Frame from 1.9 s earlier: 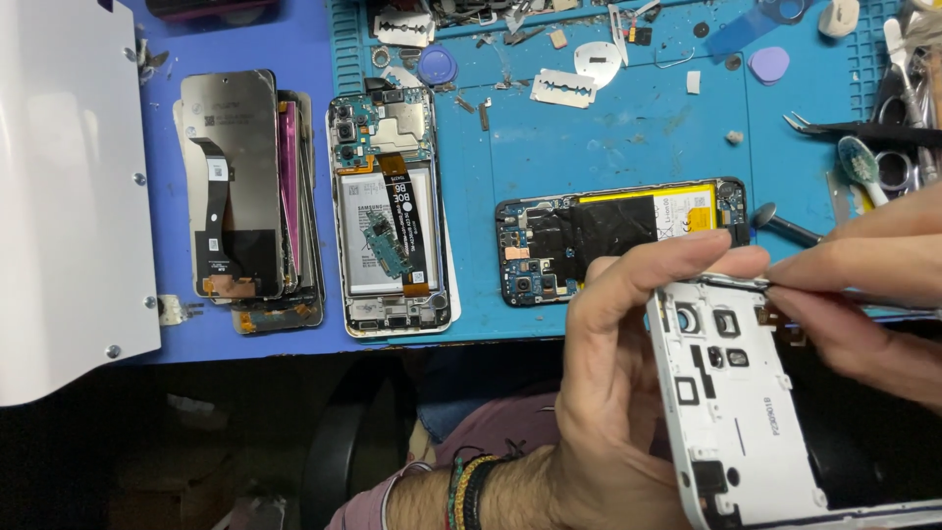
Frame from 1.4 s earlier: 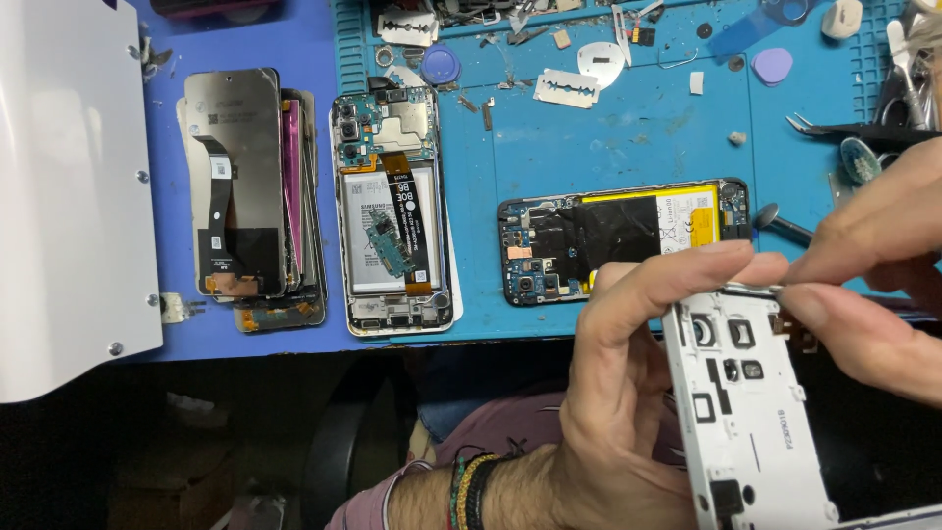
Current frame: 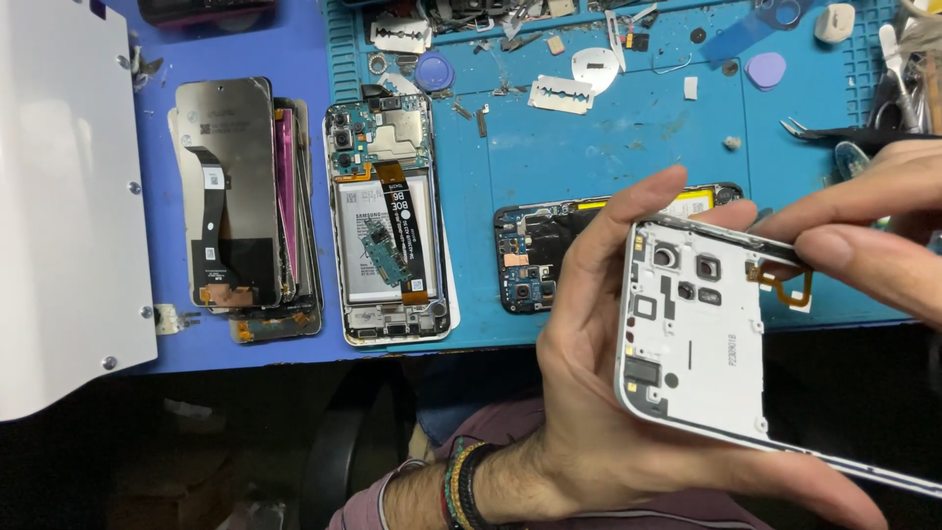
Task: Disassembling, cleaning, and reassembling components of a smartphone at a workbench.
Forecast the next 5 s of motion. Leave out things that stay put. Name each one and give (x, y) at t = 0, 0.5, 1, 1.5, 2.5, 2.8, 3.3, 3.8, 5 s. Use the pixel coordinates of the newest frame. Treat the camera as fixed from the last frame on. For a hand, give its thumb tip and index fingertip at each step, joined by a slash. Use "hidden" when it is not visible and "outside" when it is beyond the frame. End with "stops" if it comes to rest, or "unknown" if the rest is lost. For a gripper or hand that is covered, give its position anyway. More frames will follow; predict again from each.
white phone midframe: (795, 353) (802, 358) (798, 352) (797, 353) (818, 365) (799, 356) (769, 313) hidden (666, 299)
left hand: (787, 486)/(671, 185) (795, 486)/(670, 187) (792, 487)/(663, 187) (783, 505)/(662, 192) (804, 511)/(677, 212) (792, 496)/(653, 208) (762, 468)/(613, 198) (619, 358)/(500, 176) (573, 349)/(542, 289)
right hand: (810, 252)/(770, 246) (786, 260)/(776, 245) (798, 245)/(797, 242) (833, 233)/(800, 247) (758, 308)/(745, 171) (902, 154)/(856, 86) (921, 221)/(826, 240) unknown

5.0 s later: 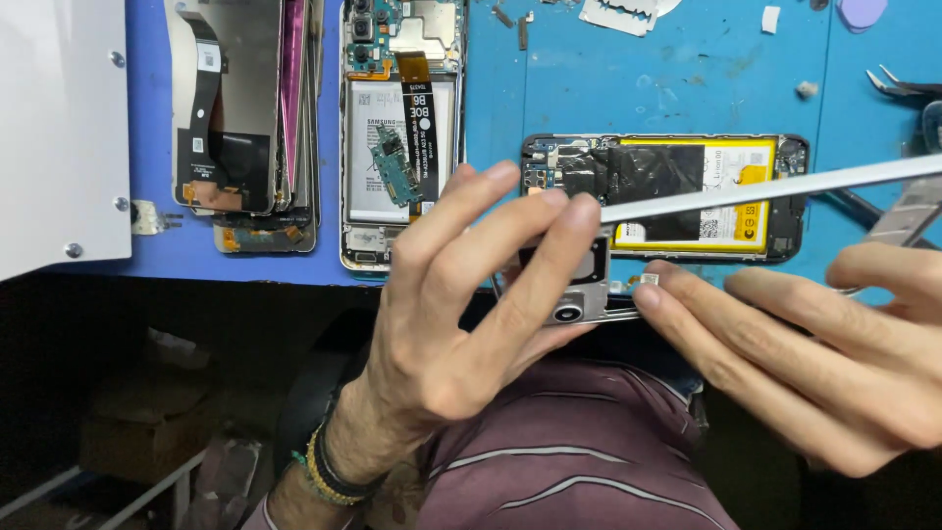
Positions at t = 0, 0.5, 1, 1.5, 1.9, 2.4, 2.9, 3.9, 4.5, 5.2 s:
white phone midframe: (721, 243) (706, 250) (694, 309) (668, 299) (672, 295) (672, 282) (674, 286) (669, 286) stops
left hand: (602, 294)/(588, 212) (586, 247)/(601, 225) (595, 328)/(636, 353) (615, 373)/(613, 338) (578, 333)/(589, 322) (545, 250)/(562, 227) (553, 249)/(567, 237) (562, 240)/(560, 251) (580, 233)/(618, 208) (567, 260)/(572, 253)
right hand: (724, 316)/(641, 288) (695, 258)/(644, 229) (661, 336)/(634, 280) (669, 332)/(626, 269) (669, 324)/(626, 272) (673, 305)/(630, 269) (679, 312)/(631, 269) (671, 319)/(628, 271) (686, 313)/(631, 282) (682, 325)/(630, 279)

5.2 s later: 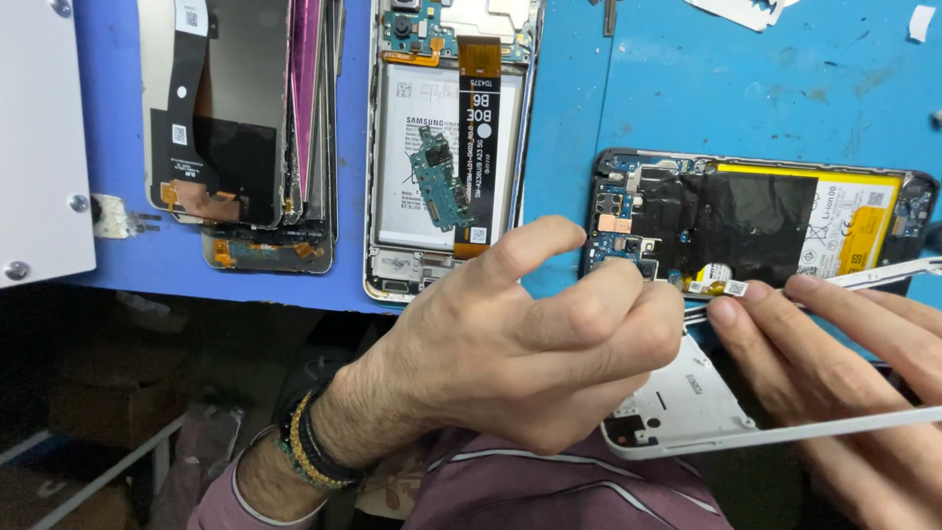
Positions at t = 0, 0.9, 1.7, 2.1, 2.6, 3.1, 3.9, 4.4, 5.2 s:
white phone midframe: (780, 365) (783, 363) (779, 353) (783, 339) (796, 287) (807, 249) (810, 262) (821, 264) (771, 253)
left hand: (660, 317)/(670, 311) (660, 296)/(685, 292) (660, 295)/(668, 288) (637, 351)/(660, 274) (633, 350)/(692, 236) (638, 263)/(787, 190) (599, 326)/(782, 123) (620, 333)/(790, 137) (669, 327)/(830, 151)
right hand: (760, 381)/(709, 324) (765, 377)/(707, 312) (754, 377)/(703, 310) (745, 363)/(705, 306) (766, 360)/(715, 299) (754, 374)/(717, 309) unknown

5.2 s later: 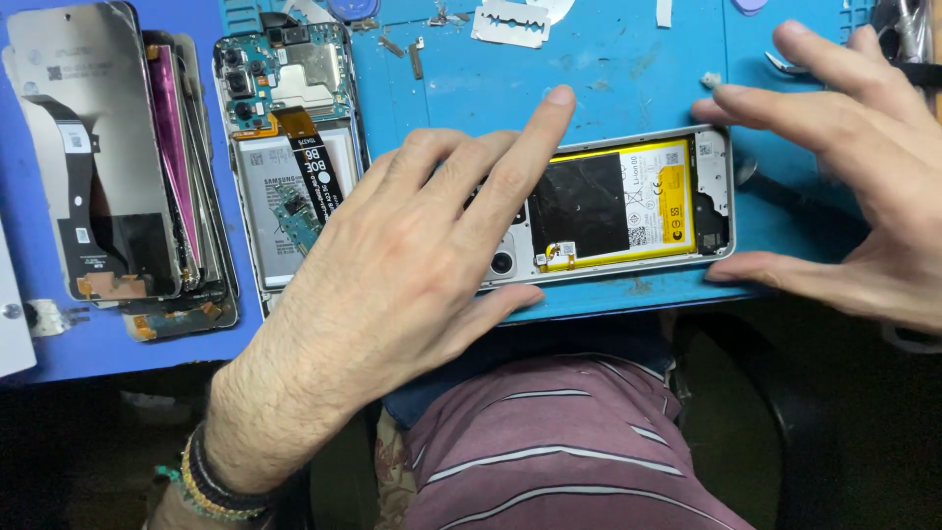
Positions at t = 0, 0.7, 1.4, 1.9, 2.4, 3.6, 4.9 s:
white phone midframe: (596, 206) (609, 206) (613, 199) (602, 207) (602, 206) (601, 195) (612, 187)
opened phone with yellow battery: (596, 206) (596, 206) (596, 206) (603, 207) (603, 206) (610, 193) (620, 185)
left hand: (536, 290)/(551, 113) (532, 287)/(571, 110) (527, 283)/(591, 118) (522, 286)/(557, 145) (561, 283)/(549, 123) (634, 263)/(616, 123) (608, 254)/(604, 123)
right hand: (739, 278)/(726, 98) (743, 275)/(740, 129) (747, 261)/(750, 114) (752, 267)/(730, 138) (703, 274)/(677, 136) (677, 273)/(679, 111) (678, 264)/(677, 156)

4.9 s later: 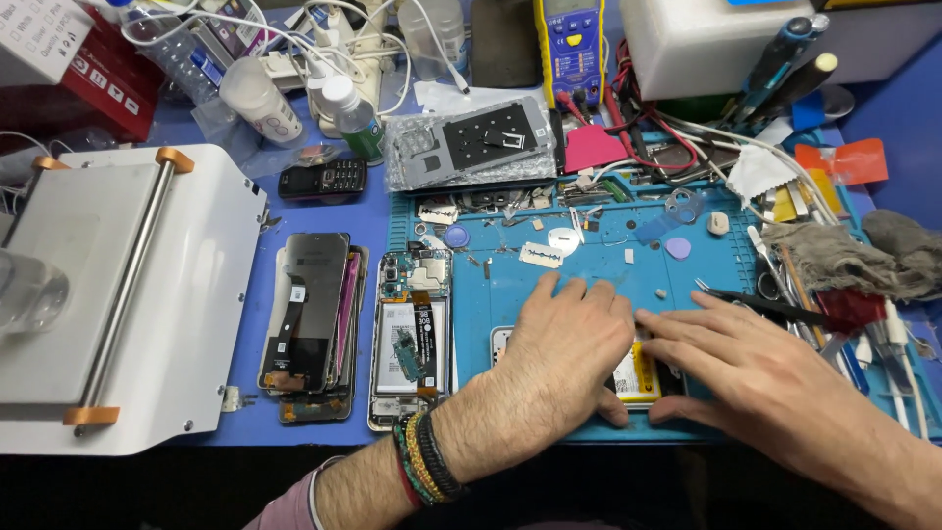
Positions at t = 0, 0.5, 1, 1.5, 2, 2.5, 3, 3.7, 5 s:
dark precision screwdriver: (724, 372) (724, 372) (760, 367) (767, 349) stops
left hand: (618, 419)/(603, 329) (662, 391)/(620, 312) (678, 329)/(662, 313) (673, 327)/(678, 316) (670, 327)/(672, 313) (673, 330)/(671, 315) (670, 333)/(660, 320) (647, 407)/(609, 307) (648, 329)/(656, 328)
right hand: (658, 421)/(644, 350) (695, 414)/(693, 387) (737, 401)/(721, 374) (711, 412)/(706, 381) (706, 412)/(691, 388) (703, 432)/(703, 394) (703, 421)/(700, 384) (682, 415)/(683, 382) (716, 401)/(756, 360)

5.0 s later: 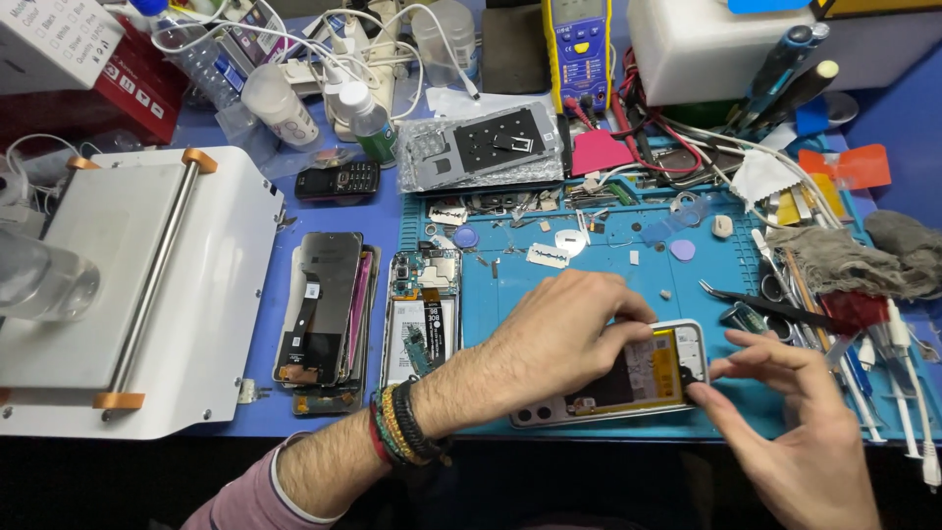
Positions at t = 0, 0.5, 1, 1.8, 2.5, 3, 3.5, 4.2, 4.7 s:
white phone midframe: (611, 378) (643, 478) outside outside outside outside outside outside outside
opened phone with yellow battery: (611, 378) (643, 478) outside outside outside outside outside outside outside
left hand: (635, 328)/(644, 329) (590, 445)/(598, 359) (545, 459)/(570, 450) (558, 453)/(571, 459) (590, 457)/(573, 469) (559, 472)/(567, 473) (542, 452)/(569, 461) (537, 448)/(547, 461) (539, 464)/(550, 478)
right hand: (701, 407)/(741, 367) (676, 381)/(666, 378) (644, 452)/(623, 441) (651, 442)/(654, 454) (625, 446)/(643, 464) (631, 435)/(647, 461) (633, 430)/(643, 458) (675, 463)/(664, 459) (678, 460)/(673, 457)

